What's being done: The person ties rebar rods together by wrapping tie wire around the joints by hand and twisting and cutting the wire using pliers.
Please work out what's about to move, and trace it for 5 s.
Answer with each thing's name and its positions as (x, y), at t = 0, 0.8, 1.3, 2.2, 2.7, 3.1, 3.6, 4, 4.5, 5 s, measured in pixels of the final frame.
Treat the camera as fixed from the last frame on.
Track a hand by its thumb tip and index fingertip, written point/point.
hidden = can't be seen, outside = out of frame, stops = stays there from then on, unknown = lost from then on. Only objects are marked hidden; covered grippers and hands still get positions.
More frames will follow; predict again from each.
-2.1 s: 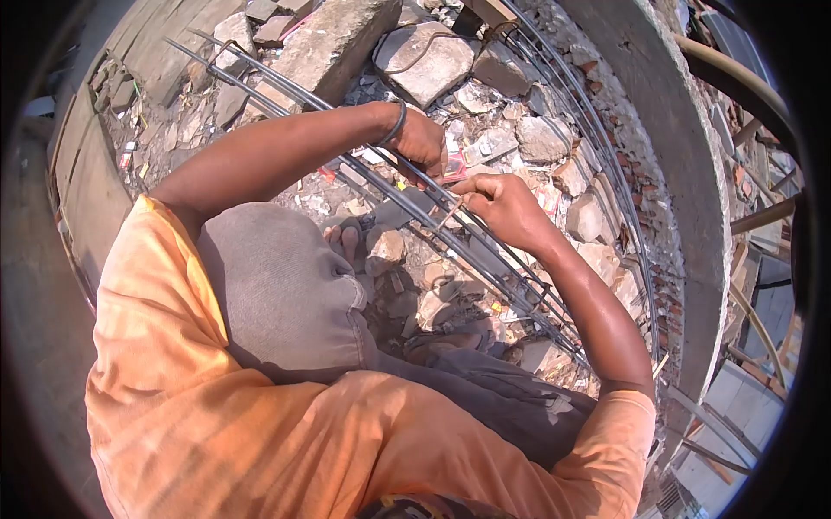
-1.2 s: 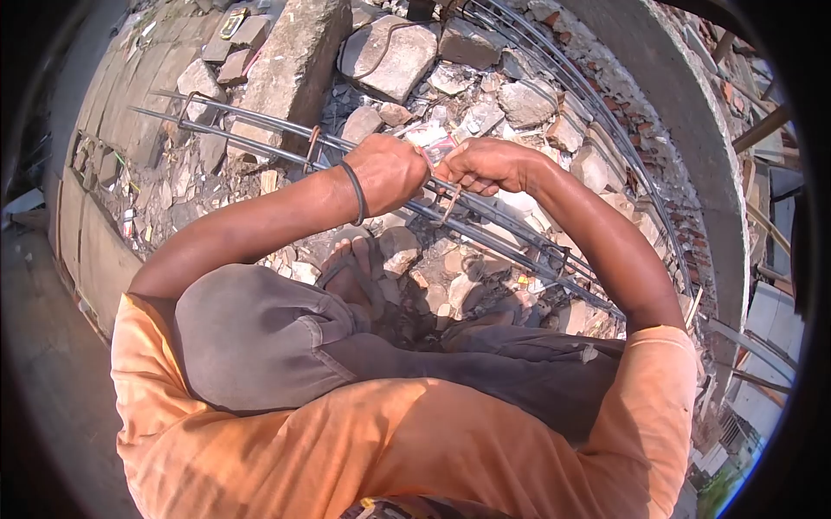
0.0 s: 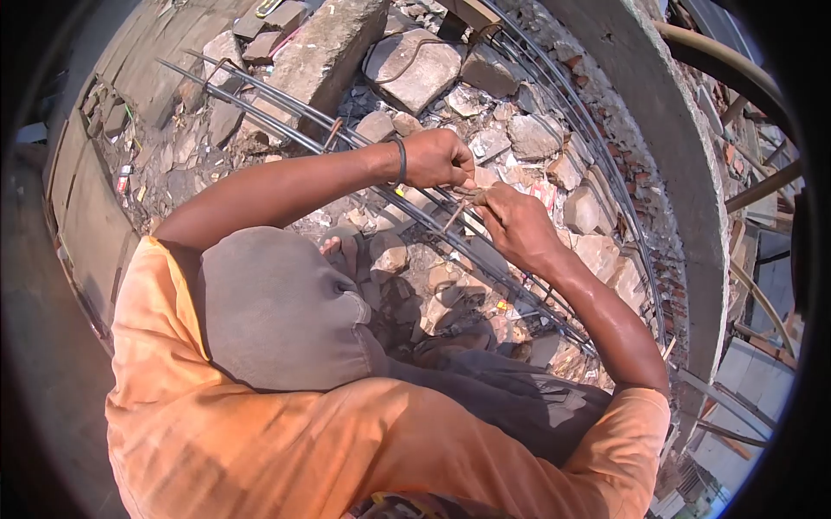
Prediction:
black pliers with red bands: hidden hidden hidden (531, 369) (609, 396) (633, 334) (650, 149) (547, 202) (519, 180) (520, 179)
thin tie wire: (469, 189) (469, 180) (483, 200) hidden hidden hidden hidden hidden hidden hidden
left hand: (468, 190)/(466, 185) (464, 208)/(458, 201) (476, 200)/(466, 200) (487, 204)/(466, 186) (571, 199)/(559, 175) unknown
right hand: (484, 213)/(481, 203) (479, 177)/(475, 172) (509, 205)/(500, 204) (519, 378)/(531, 390) (583, 419)/(584, 416) unknown

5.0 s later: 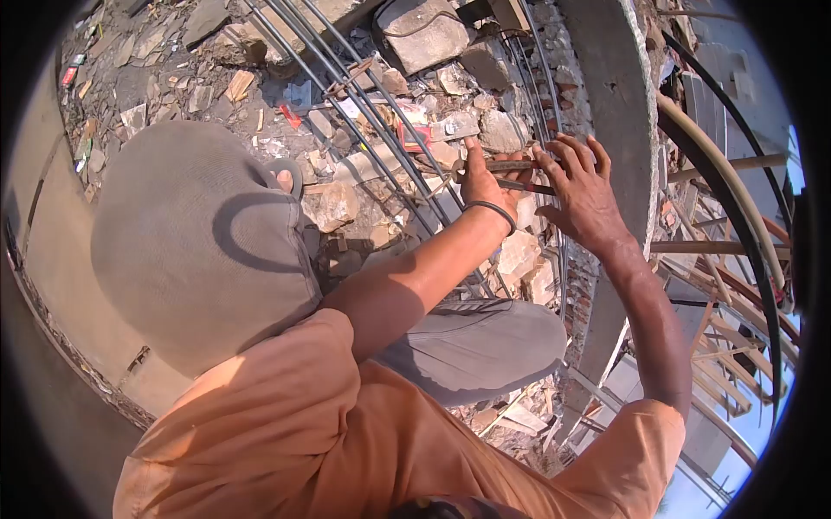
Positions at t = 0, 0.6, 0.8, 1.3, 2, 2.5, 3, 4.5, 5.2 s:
black pliers with red bands: (509, 175) (519, 190) (507, 222) (491, 232) (501, 212) (505, 205) (522, 179) (513, 187) (536, 219)
left hand: (463, 140)/(495, 158) (484, 159)/(516, 177) (481, 179)/(508, 203) (489, 195)/(486, 241) (450, 188)/(425, 160) (450, 186)/(430, 162) (456, 190)/(443, 162) (528, 193)/(533, 182) (516, 211)/(528, 177)
right hand: (544, 195)/(543, 152) (566, 210)/(552, 177) (543, 254)/(543, 214) (523, 283)/(537, 231) (543, 269)/(547, 222) (553, 245)/(549, 205) (559, 198)/(545, 182) (551, 213)/(549, 203) (552, 233)/(550, 240)

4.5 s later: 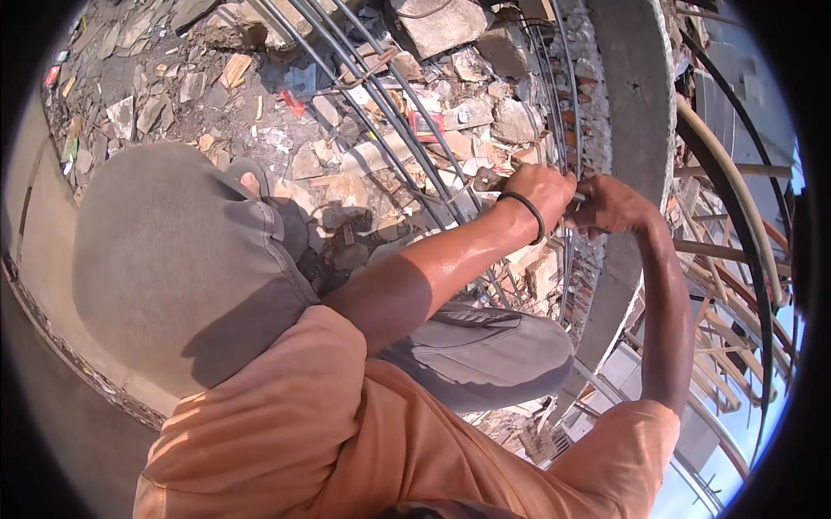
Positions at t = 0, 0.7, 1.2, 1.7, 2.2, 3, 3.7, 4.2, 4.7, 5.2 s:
black pliers with red bands: (535, 192) (559, 230) (550, 212) (535, 191) (530, 186) (639, 197) (493, 99) (485, 96) (488, 118) (497, 102)
long steel rebar cage: (457, 199) (457, 199) (457, 199) (456, 211) (464, 181) (464, 181) (464, 181) (391, 157) (398, 161) (445, 121)
left hand: (550, 200)/(556, 188) (539, 220)/(553, 185) (517, 180)/(521, 192) (480, 224)/(479, 238) (526, 186)/(530, 210) (653, 218)/(634, 206) (346, 6)/(316, 27) (303, 63)/(299, 85) (315, 67)/(311, 86) outside
right hand: (572, 223)/(570, 210) (575, 247)/(570, 252) (577, 220)/(568, 199) (585, 201)/(563, 182) (591, 238)/(558, 205) (678, 211)/(648, 166) (522, 156)/(499, 149) (538, 116)/(509, 119) (538, 119)/(511, 119) (547, 130)/(508, 131)

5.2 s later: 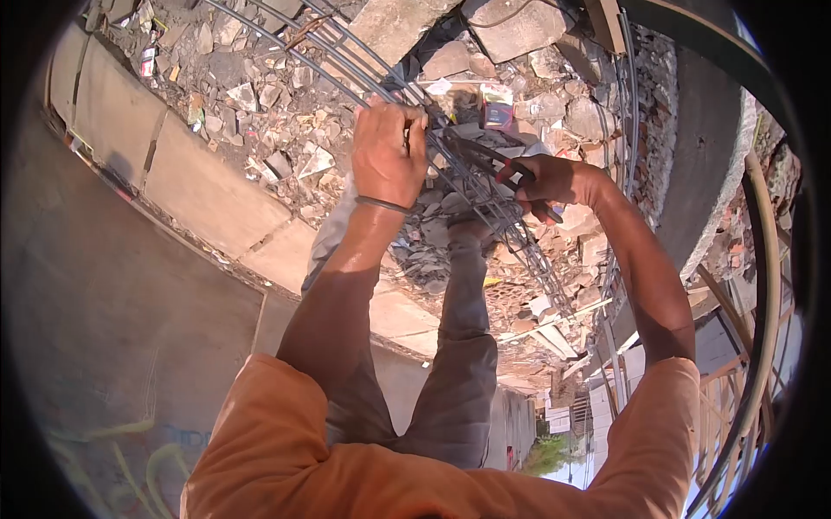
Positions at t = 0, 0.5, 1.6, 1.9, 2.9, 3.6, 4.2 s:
black pliers with red bands: (500, 166) (523, 185) (545, 255) (541, 202) (515, 242) (476, 248) (506, 240)
long steel rebar cage: (467, 166) (477, 168) (487, 191) (490, 198) (482, 196) stops
left hand: (415, 116)/(402, 106) (426, 141)/(426, 114) (426, 128)/(428, 117) (426, 125)/(430, 114) (435, 132)/(436, 122) stops
right hand: (523, 199)/(506, 185) (525, 228)/(519, 206) (536, 281)/(537, 270) (563, 227)/(551, 211) (515, 258)/(508, 253) (474, 256)/(461, 250) (500, 260)/(512, 252)

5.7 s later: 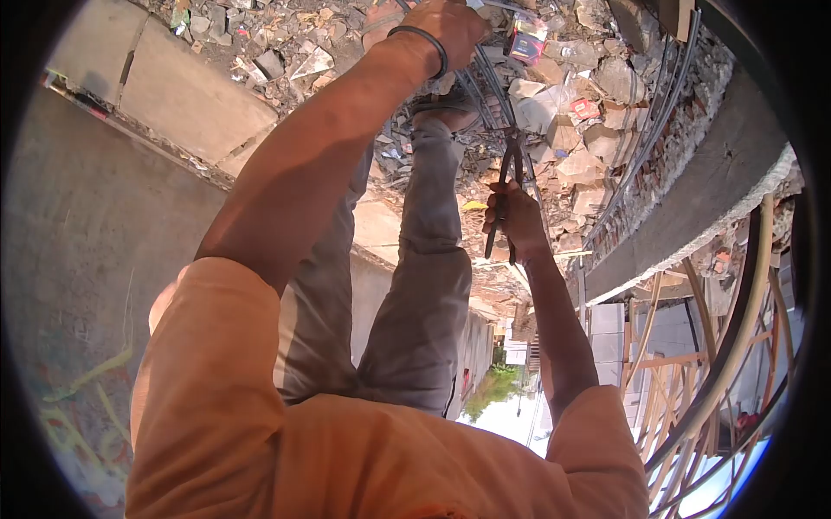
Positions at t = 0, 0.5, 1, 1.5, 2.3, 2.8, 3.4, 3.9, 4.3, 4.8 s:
black pliers with red bands: (508, 186) (510, 189) (536, 187) (555, 180) (571, 155) (562, 190) (562, 180) (550, 195) (564, 178) (570, 156)
long steel rebar cage: (497, 119) (498, 120) (509, 133) stops
left hand: (468, 44)/(470, 42) (472, 38)/(481, 31) (541, 148)/(550, 165) (559, 156)/(548, 160) (565, 157)/(566, 161) (557, 151)/(558, 170) (559, 153)/(562, 163) (553, 152)/(554, 163) (552, 146)/(557, 155) (549, 141)/(567, 145)
right hand: (513, 181)/(492, 190) (522, 187)/(496, 189) (539, 201)/(539, 199) (562, 206)/(560, 207) (602, 169)/(601, 134) (559, 207)/(566, 189) (563, 194)/(566, 196) (538, 213)/(538, 213) (571, 203)/(590, 173) (593, 183)/(600, 148)

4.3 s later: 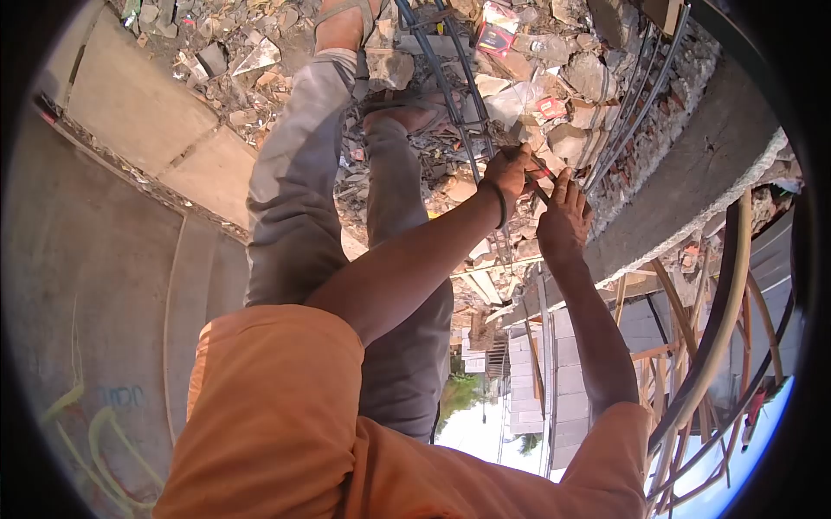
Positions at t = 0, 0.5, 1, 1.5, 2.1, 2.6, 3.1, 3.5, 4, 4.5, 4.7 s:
black pliers with red bands: (540, 178) (549, 152) (547, 150) (546, 175) (525, 184) (514, 184) (510, 183) (513, 211) (476, 311) (534, 123) outside
left hand: (528, 141)/(531, 152) (526, 135)/(545, 140) (531, 138)/(549, 141) (534, 133)/(545, 145) (528, 139)/(532, 154) (524, 137)/(527, 158) (523, 142)/(520, 157) (536, 168)/(526, 172) (495, 221)/(502, 237) (430, 133)/(423, 126) (399, 112)/(397, 107)
right hand: (547, 205)/(568, 171) (574, 182)/(584, 142) (580, 182)/(582, 139) (548, 194)/(555, 201) (527, 211)/(527, 212) (511, 213)/(507, 214) (511, 217)/(507, 209) (509, 231)/(496, 239) (462, 340)/(440, 330) (521, 154)/(509, 135) outside

